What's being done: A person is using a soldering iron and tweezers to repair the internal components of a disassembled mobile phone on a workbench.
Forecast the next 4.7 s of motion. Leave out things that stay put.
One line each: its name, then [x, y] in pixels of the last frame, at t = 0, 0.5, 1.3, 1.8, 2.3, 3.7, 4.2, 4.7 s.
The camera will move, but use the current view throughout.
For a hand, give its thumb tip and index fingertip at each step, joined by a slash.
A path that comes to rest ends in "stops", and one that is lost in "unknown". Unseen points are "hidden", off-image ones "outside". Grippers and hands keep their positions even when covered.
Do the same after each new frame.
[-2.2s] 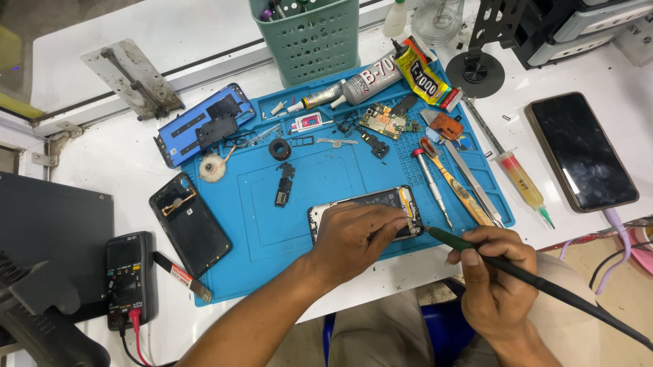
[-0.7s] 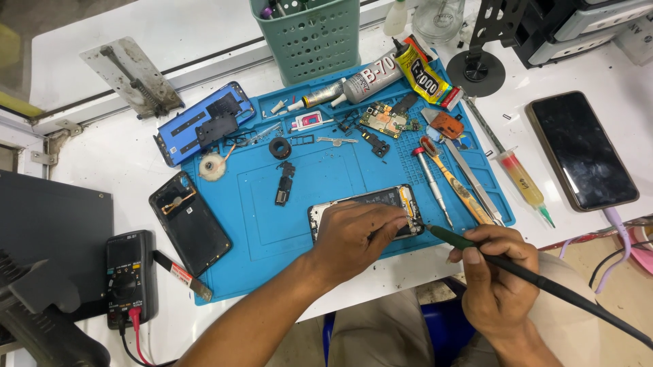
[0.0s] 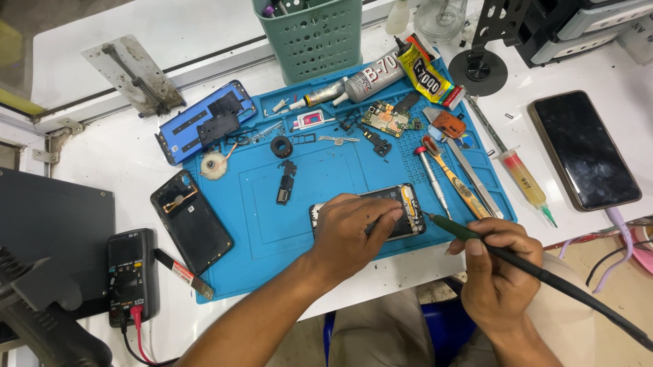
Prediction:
green and black soldering iron: [504, 254] [503, 242] [503, 234] [502, 235] [500, 235] [506, 238] [507, 239] [500, 236]
thin metal tweezers: [371, 226] [368, 219] [381, 201] stops
left hand: [398, 214]/[399, 207] [396, 209]/[394, 199] [405, 194]/[407, 187] stops
right hand: [476, 242]/[494, 242] [476, 233]/[488, 229] [477, 224]/[491, 224] [475, 224]/[489, 224] [475, 223]/[489, 224] [463, 227]/[485, 225] stops

